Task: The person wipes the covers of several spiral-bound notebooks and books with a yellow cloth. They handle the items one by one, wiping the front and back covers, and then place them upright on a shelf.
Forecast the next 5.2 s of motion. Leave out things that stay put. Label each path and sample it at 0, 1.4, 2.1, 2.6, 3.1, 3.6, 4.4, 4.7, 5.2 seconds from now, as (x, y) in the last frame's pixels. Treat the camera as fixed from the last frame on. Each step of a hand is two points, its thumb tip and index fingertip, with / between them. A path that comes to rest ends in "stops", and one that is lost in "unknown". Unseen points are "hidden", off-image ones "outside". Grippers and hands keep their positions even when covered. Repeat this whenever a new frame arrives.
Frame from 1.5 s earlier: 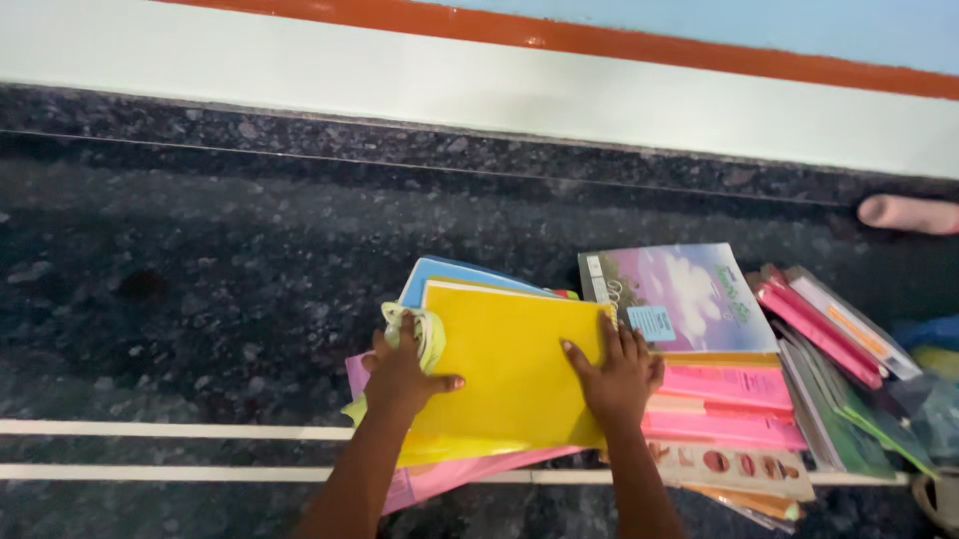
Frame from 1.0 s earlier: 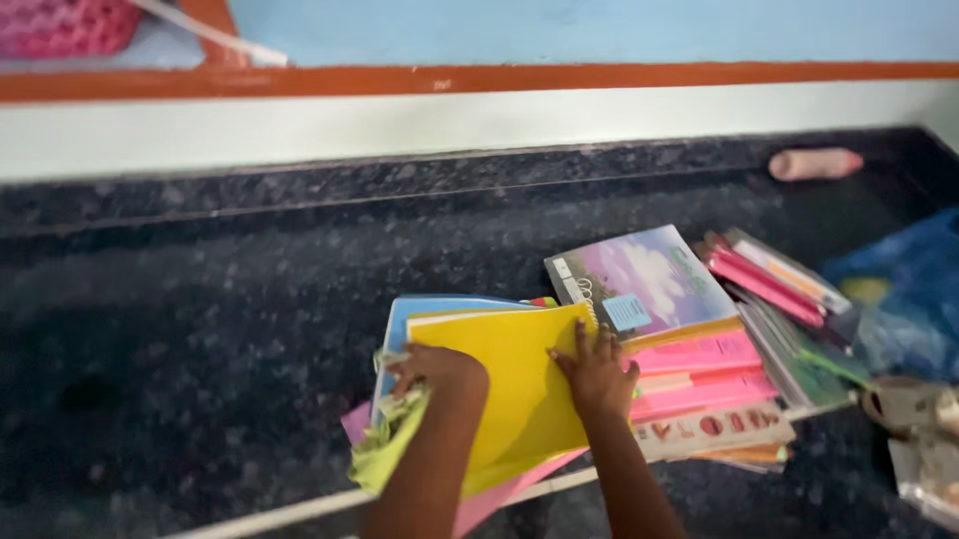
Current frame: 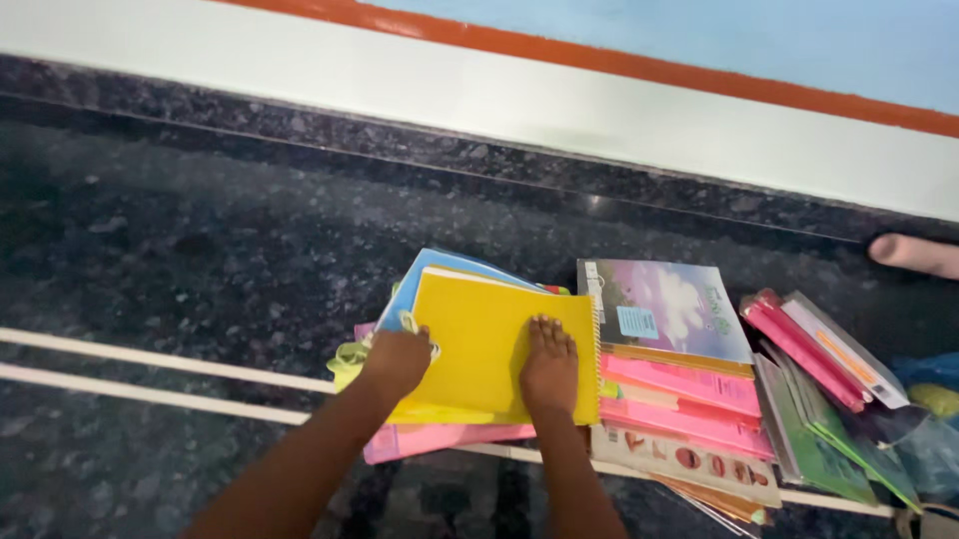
yellow spiral notebook: (498, 344) (498, 344) (498, 344) (498, 344) (498, 344) (498, 344) (498, 344) (481, 357) (458, 324)
yellow-green cloth: (363, 359) (551, 353) (829, 262) (702, 272) (571, 287) (648, 384) (674, 282) (635, 340) (670, 320)
left hand: (417, 351)/(421, 334) (410, 357)/(427, 300) (403, 372)/(423, 293) (401, 371)/(418, 293) (403, 370)/(421, 293) (432, 338)/(427, 292) (530, 382)/(530, 339) (610, 395)/(599, 358) (568, 324)/(574, 283)
right hand: (536, 348)/(535, 319) (533, 372)/(566, 322) (735, 321)/(760, 303) (707, 320)/(729, 308) (607, 310)/(606, 294) (679, 355)/(677, 338) (681, 311)/(665, 314) (671, 315)/(658, 310) (736, 293)/(715, 286)

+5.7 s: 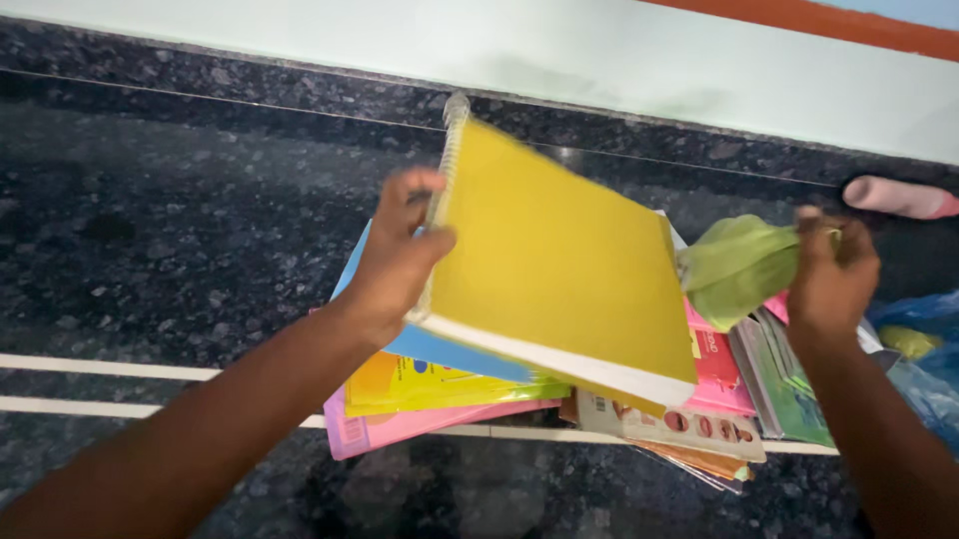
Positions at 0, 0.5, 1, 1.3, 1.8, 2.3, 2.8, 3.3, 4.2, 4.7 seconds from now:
yellow spiral notebook: (554, 266) (506, 333) (504, 337) (500, 336) (502, 335) (501, 331) (506, 330) (500, 336) (496, 333) (502, 319)
yellow-green cloth: (737, 266) (494, 208) (746, 303) (462, 165) (570, 310) (547, 356) (477, 308) (570, 306) (602, 321) (687, 351)
left hand: (450, 249)/(440, 193) (422, 338)/(392, 266) (420, 337)/(402, 272) (420, 335)/(406, 271) (420, 331)/(403, 269) (429, 312)/(400, 293) (421, 313)/(400, 293) (423, 312)/(398, 289) (423, 307)/(398, 292) (432, 290)/(420, 262)
right hand: (808, 227)/(804, 238) (554, 232)/(563, 217) (628, 316)/(627, 308) (536, 242)/(512, 211) (573, 302)/(564, 282) (527, 319)/(533, 317) (415, 352)/(421, 296) (503, 322)/(518, 276) (554, 325)/(562, 287) (629, 331)/(642, 295)

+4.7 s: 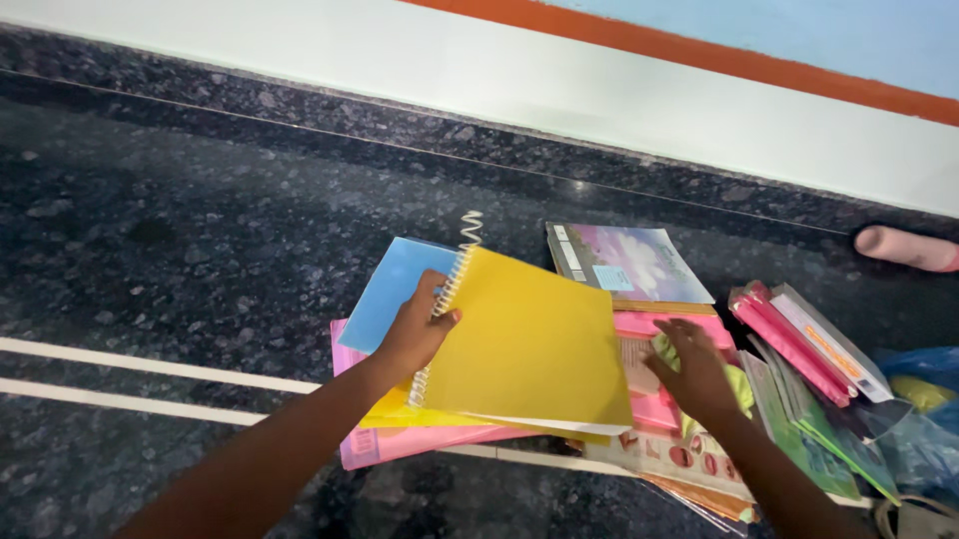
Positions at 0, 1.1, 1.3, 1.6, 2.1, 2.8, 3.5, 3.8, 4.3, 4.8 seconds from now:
yellow spiral notebook: (524, 341) (618, 165) (620, 20) outside outside outside outside outside outside outside
yellow-green cloth: (707, 382) (684, 392) (684, 392) (684, 392) (684, 392) (684, 392) (684, 392) (684, 392) (684, 392) hidden
left hand: (458, 313)/(447, 287) (491, 168)/(504, 160) (460, 42)/(474, 36) outside outside outside outside outside outside outside
right hand: (647, 359)/(660, 323) (775, 175)/(777, 144) (762, 43)/outside (492, 100)/outside (426, 81)/outside outside outside outside outside outside

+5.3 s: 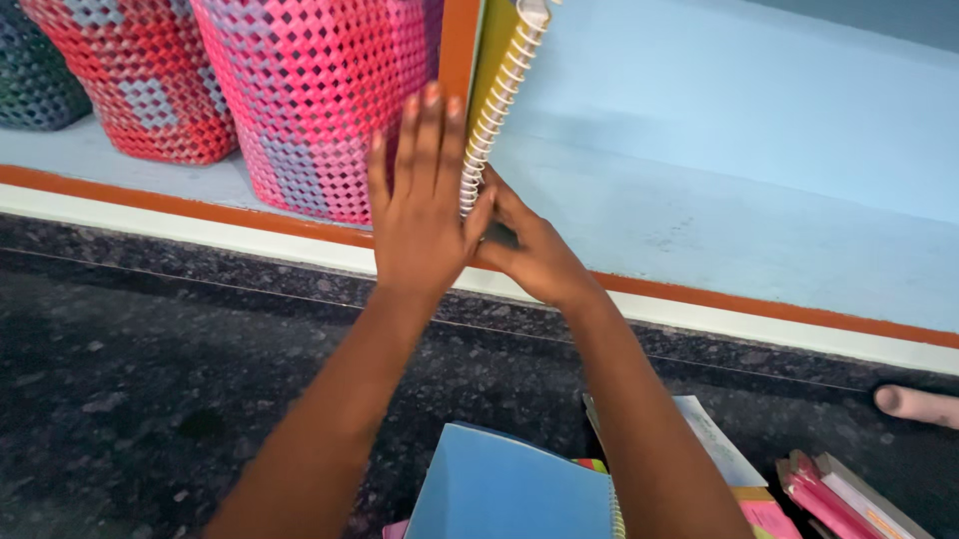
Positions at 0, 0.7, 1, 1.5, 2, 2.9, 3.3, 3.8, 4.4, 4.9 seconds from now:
yellow spiral notebook: (498, 97) (545, 133) (529, 106) (490, 103) (464, 115) (480, 131) (480, 131) (480, 131) (480, 131) hidden
left hand: (491, 184)/(447, 105) (509, 237)/(496, 193) (500, 147)/(531, 98) (483, 176)/(507, 123) (506, 188)/(484, 133) (543, 268)/(529, 235) (559, 261)/(545, 219) (566, 289)/(557, 230) (518, 448)/(525, 399) (513, 520)/(494, 433)
right hand: (467, 243)/(481, 166) (565, 141)/(512, 143) (505, 139)/(486, 123) (458, 146)/(450, 128) (472, 126)/(458, 114) (499, 136)/(507, 143) (535, 208)/(541, 168) (602, 250)/(602, 215) (561, 462)/(569, 418) (588, 505)/(602, 475)

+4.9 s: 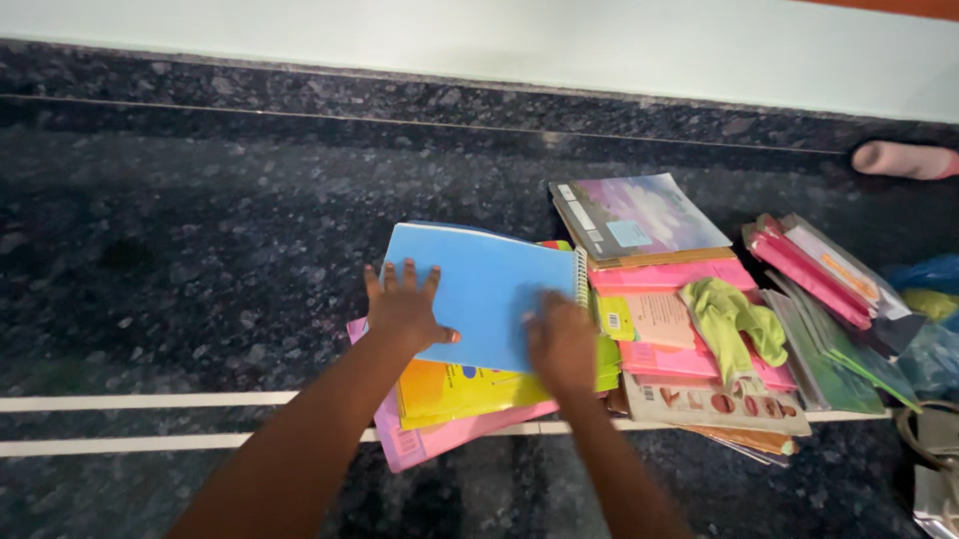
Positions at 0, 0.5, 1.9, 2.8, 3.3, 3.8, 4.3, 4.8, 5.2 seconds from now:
yellow-green cloth: (731, 329) (741, 327) (440, 286) (525, 313) (481, 265) (535, 318) (517, 330) (460, 270) (423, 336)
blue spiral notebook: (482, 296) (482, 296) (482, 296) (484, 310) (492, 315) (492, 325) (486, 326) (486, 315) (483, 316)
left hand: (458, 342)/(434, 265) (456, 350)/(408, 249) (413, 362)/(389, 259) (404, 335)/(385, 304) (401, 330)/(382, 302) (405, 332)/(383, 301) (402, 334)/(379, 304) (393, 328)/(378, 299) (385, 332)/(376, 299)
right hand: (533, 320)/(547, 293) (696, 319)/(713, 306) (409, 332)/(403, 291) (469, 335)/(483, 297) (444, 282)/(446, 249) (493, 332)/(508, 296) (477, 360)/(483, 318) (417, 300)/(425, 261) (384, 403)/(381, 349)

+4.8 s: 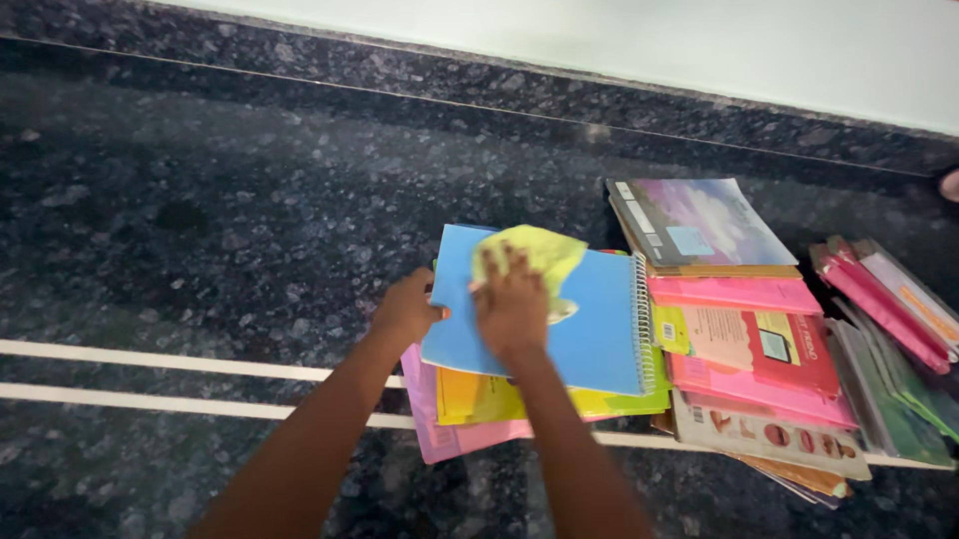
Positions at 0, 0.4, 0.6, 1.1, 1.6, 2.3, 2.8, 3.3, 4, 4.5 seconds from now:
yellow-green cloth: (532, 265) (498, 326) (540, 339) (654, 409) (507, 314) (621, 320) (511, 421) (533, 387) (685, 429) (517, 328)
blue spiral notebook: (539, 311) (535, 312) (538, 313) (540, 308) (540, 308) (537, 305) (539, 308) (604, 287) (573, 346) (571, 335)
left hand: (446, 314)/(433, 283) (438, 317)/(430, 284) (448, 315)/(430, 277) (451, 307)/(431, 272) (447, 306)/(429, 283) (451, 307)/(436, 308) (451, 308)/(437, 318) (562, 248)/(560, 259) (473, 313)/(446, 253) (468, 307)/(456, 271)
right hand: (478, 290)/(488, 251) (444, 388)/(446, 335) (493, 396)/(490, 346) (659, 428)/(631, 401) (466, 347)/(463, 310) (556, 331)/(576, 295) (532, 423)/(507, 394) (542, 316)/(574, 279) (706, 402)/(736, 382) (489, 371)/(483, 330)

